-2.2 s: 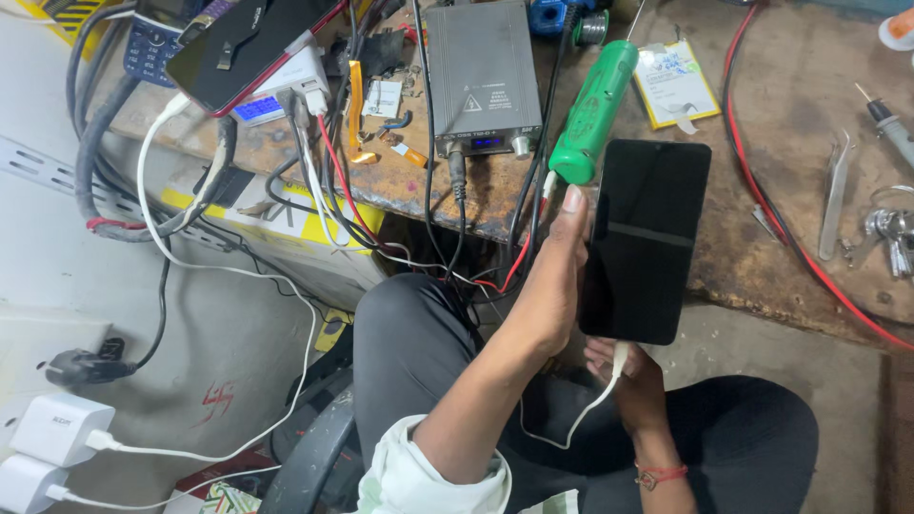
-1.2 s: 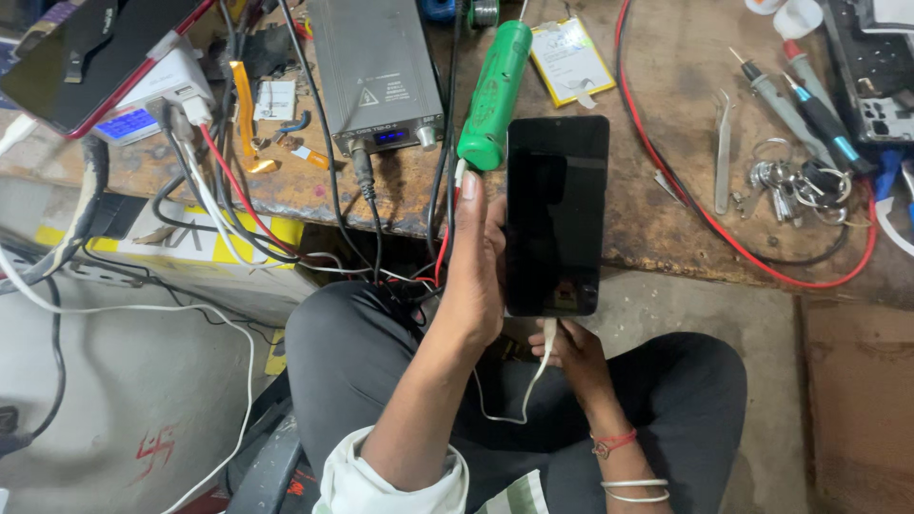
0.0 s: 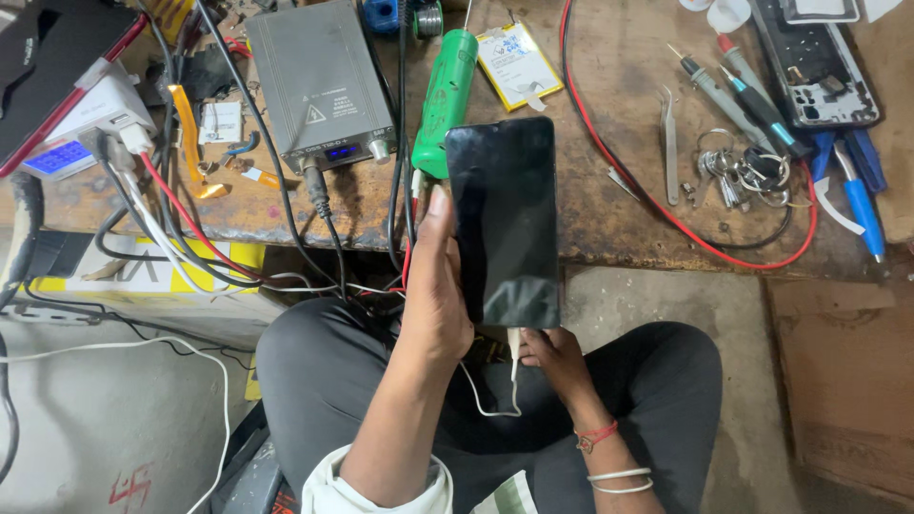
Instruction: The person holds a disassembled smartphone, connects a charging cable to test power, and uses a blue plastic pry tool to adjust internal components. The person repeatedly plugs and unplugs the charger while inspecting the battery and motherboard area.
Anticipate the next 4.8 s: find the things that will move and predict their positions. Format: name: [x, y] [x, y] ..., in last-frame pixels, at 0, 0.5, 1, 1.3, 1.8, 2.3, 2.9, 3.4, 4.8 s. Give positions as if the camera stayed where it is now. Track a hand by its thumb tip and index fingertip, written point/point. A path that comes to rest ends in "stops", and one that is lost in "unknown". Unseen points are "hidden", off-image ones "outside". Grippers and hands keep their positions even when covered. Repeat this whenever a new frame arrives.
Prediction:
disassembled black smartphone: [504, 224] [494, 274] [560, 317] [561, 327] [563, 332] [559, 327] [580, 329] [576, 303] [567, 299]
white charging cable: [514, 407] [490, 457] [507, 448] [500, 449] [494, 447] [491, 451] [485, 485] [497, 449] [501, 396]
white phone battery with green sticker: hidden [493, 302] [548, 347] [547, 354] [548, 361] [539, 358] [552, 371] [550, 342] [544, 339]
left hand: [438, 202]/[483, 171] [432, 270]/[563, 266] [507, 318]/[622, 319] [515, 329]/[629, 322] [519, 331]/[625, 334] [486, 314]/[621, 328] [499, 308]/[587, 308] [522, 336]/[580, 325] [505, 337]/[563, 317]
right hand: [525, 328]/[517, 327] [657, 336]/[627, 339] [783, 436]/[779, 372] [749, 454]/[769, 375] [731, 442]/[739, 368] [622, 352]/[690, 255] [573, 356]/[660, 261] [578, 325]/[611, 274] [615, 296]/[646, 274]

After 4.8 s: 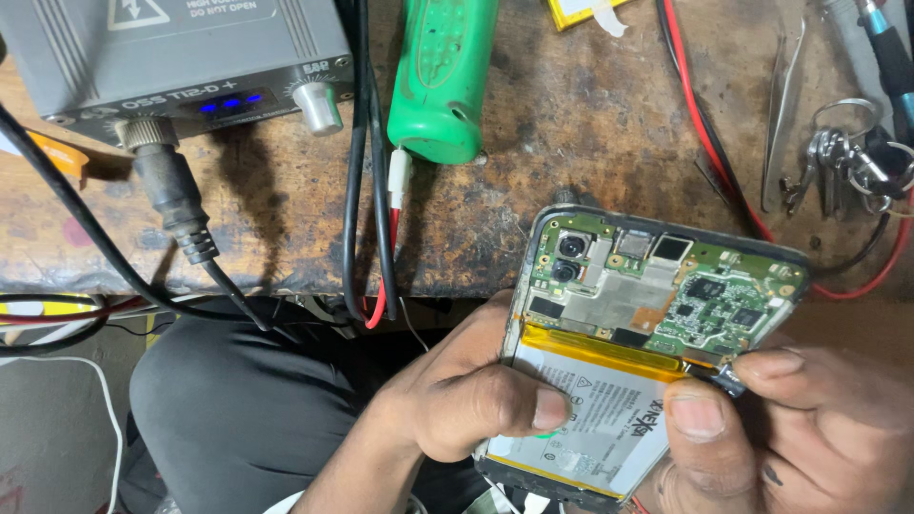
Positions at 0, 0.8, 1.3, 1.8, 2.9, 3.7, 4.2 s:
disassembled black smartphone: [636, 350] [669, 337] [632, 330] [628, 326] [623, 326] [625, 327] [638, 336]
white charging cable: [526, 505] hidden hidden hidden [507, 482] outside hidden
white phone battery with green sticker: [593, 411] [604, 376] [573, 371] [567, 370] [577, 380] [590, 383] [590, 378]
left hand: [536, 412]/[610, 355] [633, 401]/[653, 314] [615, 377]/[637, 314] [605, 374]/[629, 310] [614, 365]/[634, 318] [614, 386]/[627, 327] [622, 390]/[625, 327]
right hand: [728, 371]/[789, 345] [715, 382]/[769, 342] [682, 372]/[739, 348] [675, 374]/[710, 351] [685, 359]/[739, 341] [695, 362]/[744, 328] [696, 370]/[762, 309]

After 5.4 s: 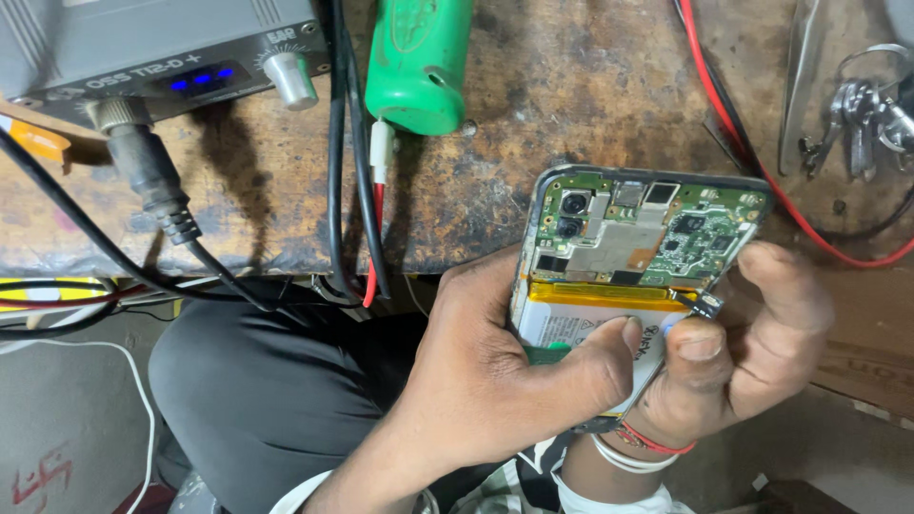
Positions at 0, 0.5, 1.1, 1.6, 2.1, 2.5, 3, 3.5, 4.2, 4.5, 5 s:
disassembled black smartphone: [628, 293] [629, 292] [630, 292] [619, 284] [620, 287] [622, 292] [597, 289] [587, 294] [550, 341] [556, 261] [595, 252]
white charging cable: [540, 464] hidden hidden hidden hidden hidden [559, 453] outside outside [533, 452] [546, 445]
white phone battery with green sticker: [597, 336] [593, 336] [594, 330] [582, 324] [582, 326] [582, 329] [588, 334] [584, 339] [561, 370] [560, 287] [594, 284]
left hand: [627, 342]/[627, 284] [621, 346]/[621, 285] [624, 339]/[620, 285] [627, 326]/[621, 276] [623, 331]/[625, 268] [621, 344]/[622, 271] [613, 325]/[610, 276] [611, 309]/[608, 269] [576, 363]/[574, 284] [591, 345]/[568, 290] [641, 286]/[629, 211]
right hand: [700, 338]/[757, 265] [695, 333]/[752, 262] [706, 331]/[763, 266] [674, 303]/[754, 246] [670, 297]/[747, 257] [651, 319]/[759, 248] [707, 283]/[734, 249] [697, 288]/[706, 229] unknown

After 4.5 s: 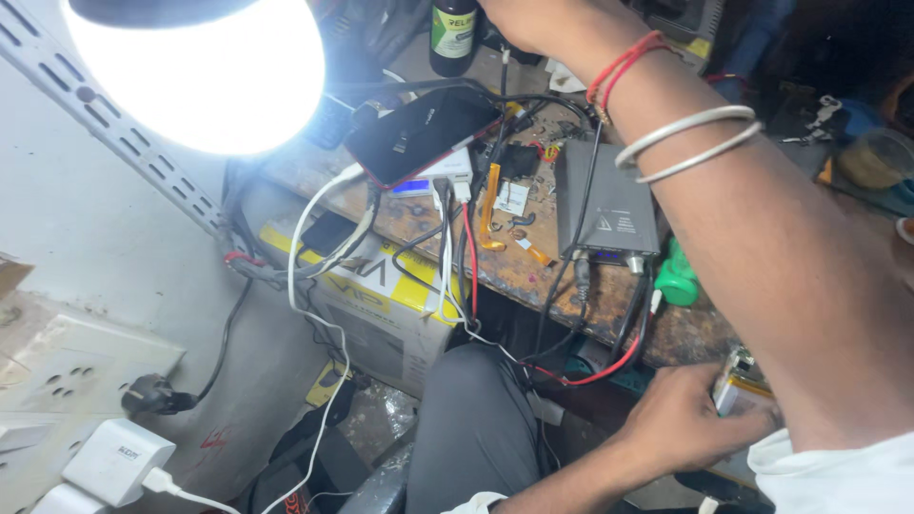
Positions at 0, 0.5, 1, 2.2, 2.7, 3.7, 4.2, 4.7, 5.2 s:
disassembled black smartphone: [743, 385] [766, 385] [791, 384] [767, 394] stops
white charging cable: [707, 507] [716, 504] [726, 500] outside outside outside outside stops
white phone battery with green sticker: [743, 400] [763, 402] [785, 404] [773, 409] stops
brown bottle with green label: [454, 31] [461, 27] hidden outside outside outside outside outside outside
left hand: [768, 424]/[737, 410] [782, 420]/[768, 386] [807, 397]/[787, 380] [773, 384]/[785, 369] [772, 380]/[781, 367] stops

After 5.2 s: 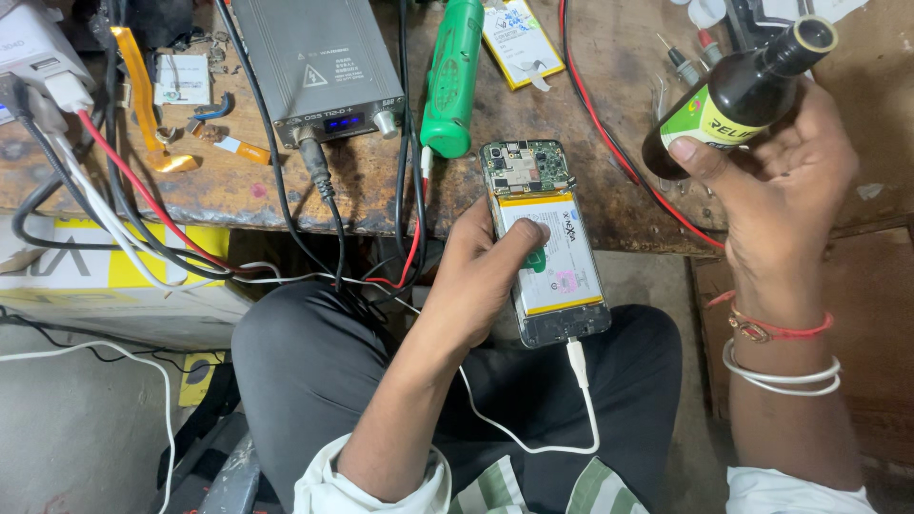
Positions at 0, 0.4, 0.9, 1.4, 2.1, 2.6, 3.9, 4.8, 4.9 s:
disassembled black smartphone: [544, 243] [544, 244] [548, 251] [555, 257] [560, 253] [547, 242] [521, 229] [512, 234] [514, 236]
white charging cable: [578, 451] [579, 452] [575, 452] [578, 435] [580, 420] [573, 409] [566, 417] [592, 432] [592, 438]
white phone battery with green sticker: [550, 254] [552, 256] [555, 261] [563, 265] [569, 269] [562, 260] [702, 213] [577, 163] [577, 163]
brown bottle with green label: [725, 103] [692, 59] [647, 69] stops
left hand: [539, 226]/[550, 203] [539, 228]/[550, 205] [545, 239]/[555, 206] [557, 252]/[561, 212] [565, 257]/[565, 208] [507, 213]/[571, 195] [451, 196]/[557, 185] [447, 186]/[518, 161] [451, 186]/[521, 161]
right hand: [678, 145]/[746, 77] [653, 86]/[710, 39] [676, 157]/[682, 121] [601, 206]/[587, 163] [611, 206]/[598, 166] [577, 204]/[600, 188] [720, 214]/[767, 149] [644, 182]/[672, 164] [716, 198]/[732, 189]

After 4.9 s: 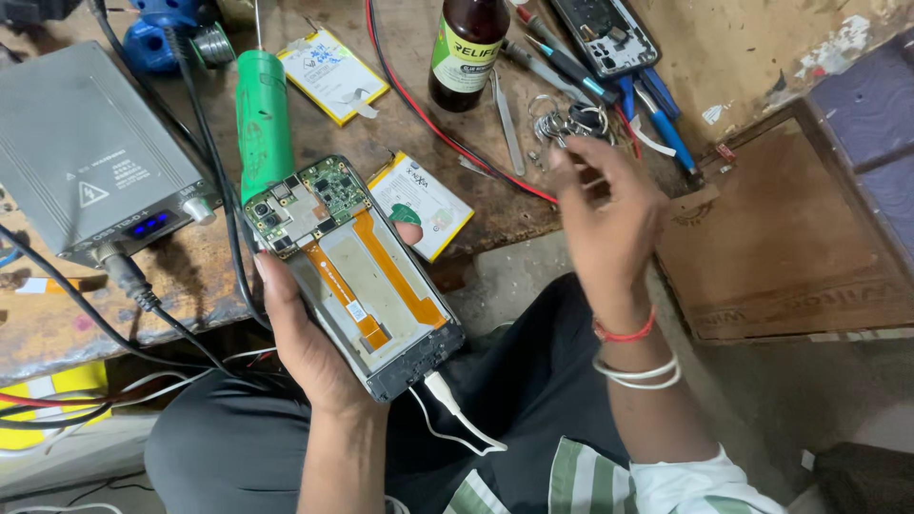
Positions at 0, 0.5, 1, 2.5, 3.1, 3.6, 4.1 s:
disassembled black smartphone: [354, 277] [446, 287] [433, 265] [457, 289] [453, 285] [454, 289] [458, 290]
white charging cable: [490, 448] [525, 476] [507, 437] [455, 477] stops
blue-handled brush and pry tool: [668, 133] [660, 113] [704, 108] [539, 234] [546, 205] [558, 195] [554, 182]
left hand: [253, 259]/[339, 199] [359, 253]/[468, 225] [354, 243]/[445, 201] [413, 235]/[487, 252] [408, 233]/[483, 241] [412, 237]/[483, 247] [414, 236]/[481, 243]
right hand: [559, 159]/[571, 144] [673, 146]/[687, 135] [673, 152]/[693, 130] [490, 245]/[496, 222] [492, 225]/[501, 207] [495, 226]/[509, 215] [487, 213]/[508, 208]

